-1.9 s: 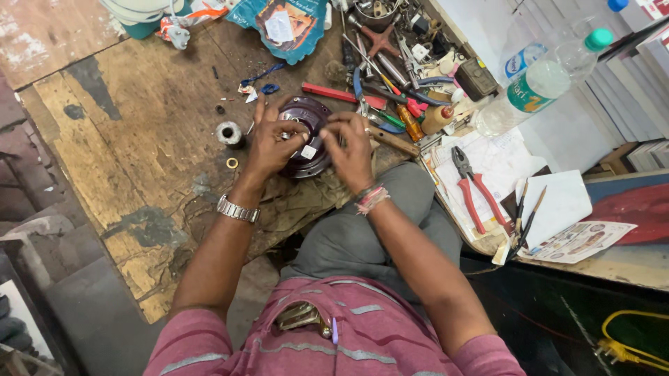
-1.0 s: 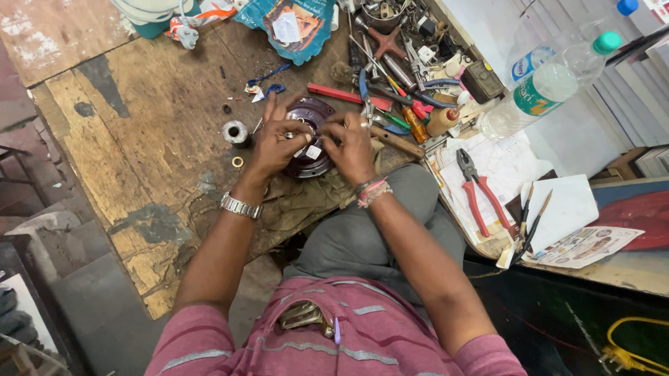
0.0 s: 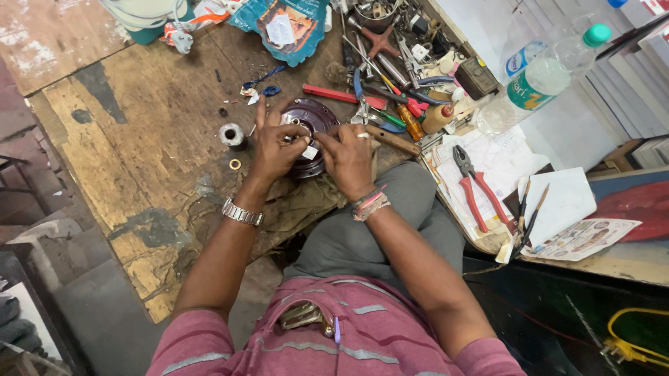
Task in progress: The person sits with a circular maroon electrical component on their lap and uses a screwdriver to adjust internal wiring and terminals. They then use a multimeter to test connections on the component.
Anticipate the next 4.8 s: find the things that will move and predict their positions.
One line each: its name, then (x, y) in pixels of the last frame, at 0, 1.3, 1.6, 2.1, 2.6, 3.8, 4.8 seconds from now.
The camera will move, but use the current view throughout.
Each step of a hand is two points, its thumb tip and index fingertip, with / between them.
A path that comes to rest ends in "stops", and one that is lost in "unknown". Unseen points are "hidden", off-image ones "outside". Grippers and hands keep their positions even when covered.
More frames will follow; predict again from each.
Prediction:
left hand: (304, 140)/(307, 134) (306, 140)/(309, 133) (304, 141)/(307, 133) (306, 139)/(308, 132) (307, 147)/(309, 140) (305, 152)/(300, 150) (303, 143)/(298, 144)
right hand: (319, 146)/(318, 137) (323, 144)/(325, 137) (318, 142)/(316, 144) (318, 140)/(319, 129) (316, 147)/(318, 144) (339, 147)/(338, 137) (329, 154)/(329, 147)

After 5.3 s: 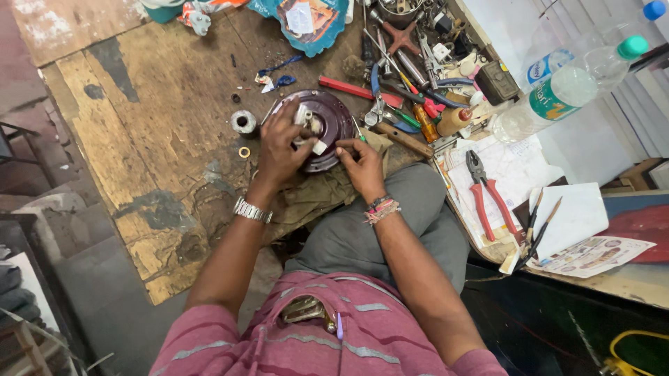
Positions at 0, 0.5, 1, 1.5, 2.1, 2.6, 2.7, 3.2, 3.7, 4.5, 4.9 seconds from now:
long screwdriver with red and green handle: (407, 80) (407, 80) (407, 80) (407, 80) (407, 80) (407, 80) (407, 80) (407, 80) (398, 72) (350, 169) (342, 179)
left hand: (315, 142)/(307, 134) (302, 129)/(294, 117) (314, 144)/(312, 129) (292, 115)/(288, 102) (290, 102)/(293, 84) (315, 196)/(311, 186) (324, 198)/(322, 187) (329, 203)/(331, 193) (331, 199)/(331, 187) (330, 202)/(330, 186) (337, 211)/(330, 177)
right hand: (339, 150)/(339, 144) (338, 152)/(338, 145) (337, 151)/(337, 145) (345, 141)/(345, 136) (350, 141)/(350, 136) (355, 139)/(355, 134) (354, 141)/(355, 135) (367, 128)/(371, 119) (409, 78)/(410, 78) (347, 179)/(350, 170) (344, 188)/(344, 173)

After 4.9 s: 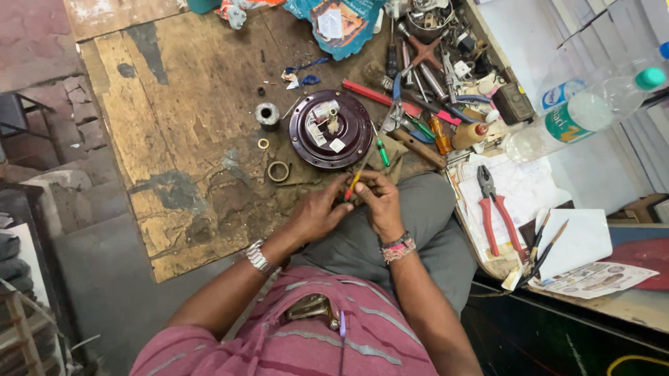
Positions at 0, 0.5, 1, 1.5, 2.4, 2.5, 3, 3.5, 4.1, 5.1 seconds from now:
long screwdriver with red and green handle: (358, 175) (249, 61) (261, 45) (275, 55) (279, 52) (280, 51) (278, 50) (292, 66) (326, 121) (339, 116)
left hand: (349, 207)/(345, 173) (227, 54)/(241, 61) (243, 35)/(252, 41) (262, 42)/(268, 49) (260, 40)/(269, 43) (262, 39)/(270, 43) (261, 37)/(270, 40) (283, 55)/(288, 60) (307, 137)/(304, 126) (312, 117)/(308, 99)
right hand: (358, 185)/(358, 171) (347, 184)/(345, 171) (344, 185)/(340, 176) (342, 184)/(339, 176) (342, 184)/(338, 177) (342, 184)/(338, 176) (343, 184)/(338, 177) (342, 184)/(338, 177) (342, 186)/(337, 178) (461, 341)/(475, 335)

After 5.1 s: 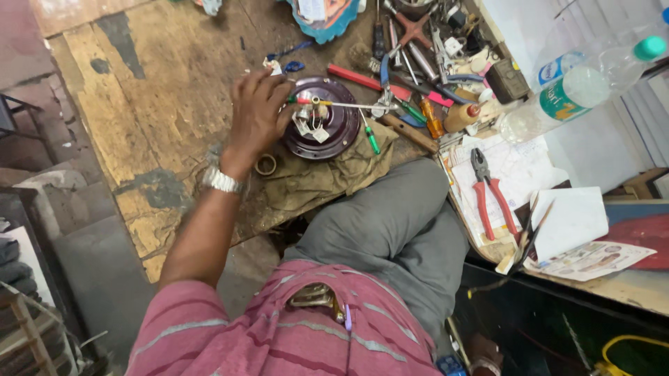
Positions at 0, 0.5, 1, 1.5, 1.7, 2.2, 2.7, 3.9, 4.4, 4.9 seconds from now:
pair of black test probes with leads: (530, 232) (474, 302) (515, 322) (484, 263) (517, 316) (409, 181) (424, 210) (390, 193) (378, 173) (415, 164)
left hand: (293, 106)/(287, 87) (359, 221)/(367, 213) (406, 285)/(411, 280) (400, 283)/(407, 277) (401, 283)/(407, 278) (406, 192)/(416, 190) (393, 210)/(394, 214) (369, 180)/(387, 181) (377, 172)/(399, 165) (328, 148)/(333, 138)
right hand: (458, 323)/(472, 316) (448, 317)/(449, 318) (445, 333)/(454, 324) (443, 278)/(447, 274) (449, 325)/(452, 319) (436, 255)/(436, 239) (453, 230)/(461, 200) outside (392, 206)/(400, 187) (423, 184)/(424, 168)

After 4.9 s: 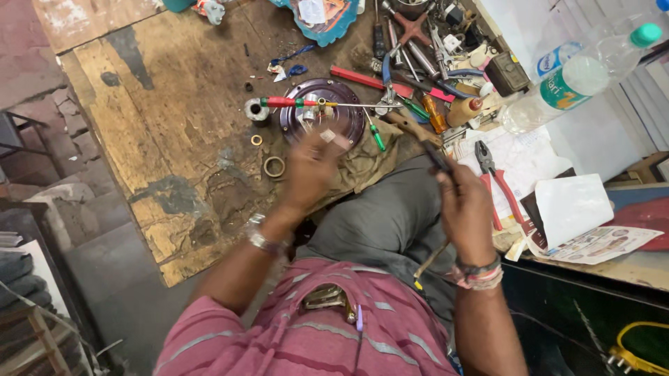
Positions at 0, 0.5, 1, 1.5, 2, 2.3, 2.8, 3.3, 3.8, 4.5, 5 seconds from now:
round maroon fan motor: (322, 118) (322, 118) (322, 120) (322, 123) (325, 123) (331, 133) (335, 133) (330, 128) (332, 130) (333, 133) (332, 138)
long screwdriver with red and green handle: (325, 103) (326, 102) (327, 101) (317, 107) (316, 107) (324, 117) (330, 115) (326, 110) (329, 112) (333, 112) (333, 115)
pair of black test probes with leads: (433, 154) (397, 146) (391, 145) (392, 137) (379, 127) (380, 131) (389, 130) (384, 128) stops
left hand: (343, 143)/(347, 133) (304, 120)/(293, 112) (311, 127)/(296, 124) (302, 133)/(301, 141) (292, 137)/(294, 143) (298, 144)/(295, 153) (304, 140)/(301, 152) (301, 137)/(299, 149) (305, 139)/(303, 150) (309, 140)/(306, 153) (309, 144)/(305, 154)
right hand: (439, 174)/(440, 158) (409, 156)/(410, 144) (399, 156)/(405, 144) (405, 151)/(408, 138) (390, 141)/(393, 128) (393, 145)/(392, 129) (404, 139)/(402, 127) stops

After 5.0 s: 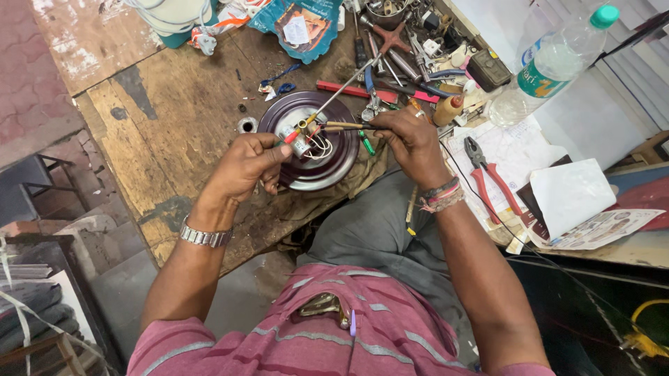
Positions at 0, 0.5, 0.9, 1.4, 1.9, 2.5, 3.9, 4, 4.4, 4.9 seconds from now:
round maroon fan motor: (308, 140) (307, 139) (307, 142) (307, 141) (307, 143) (310, 146) hidden hidden (303, 151) (307, 158)
long screwdriver with red and green handle: (309, 119) (307, 120) (308, 122) (308, 122) (308, 124) (311, 126) hidden hidden (294, 133) (299, 142)
pair of black test probes with leads: (362, 125) (360, 123) (360, 124) (360, 123) (362, 124) (385, 127) hidden hidden (514, 307) (541, 183)
left hand: (289, 148)/(287, 159) (287, 149)/(283, 160) (288, 151)/(285, 162) (288, 151)/(287, 162) (288, 155)/(289, 162) (288, 162)/(286, 168) unknown
right hand: (379, 133)/(375, 120) (378, 128)/(375, 116) (379, 129)/(376, 117) (377, 128)/(375, 116) (379, 129)/(376, 116) (401, 139)/(400, 121) outside outside (510, 316)/(523, 316) (516, 190)/(552, 179)

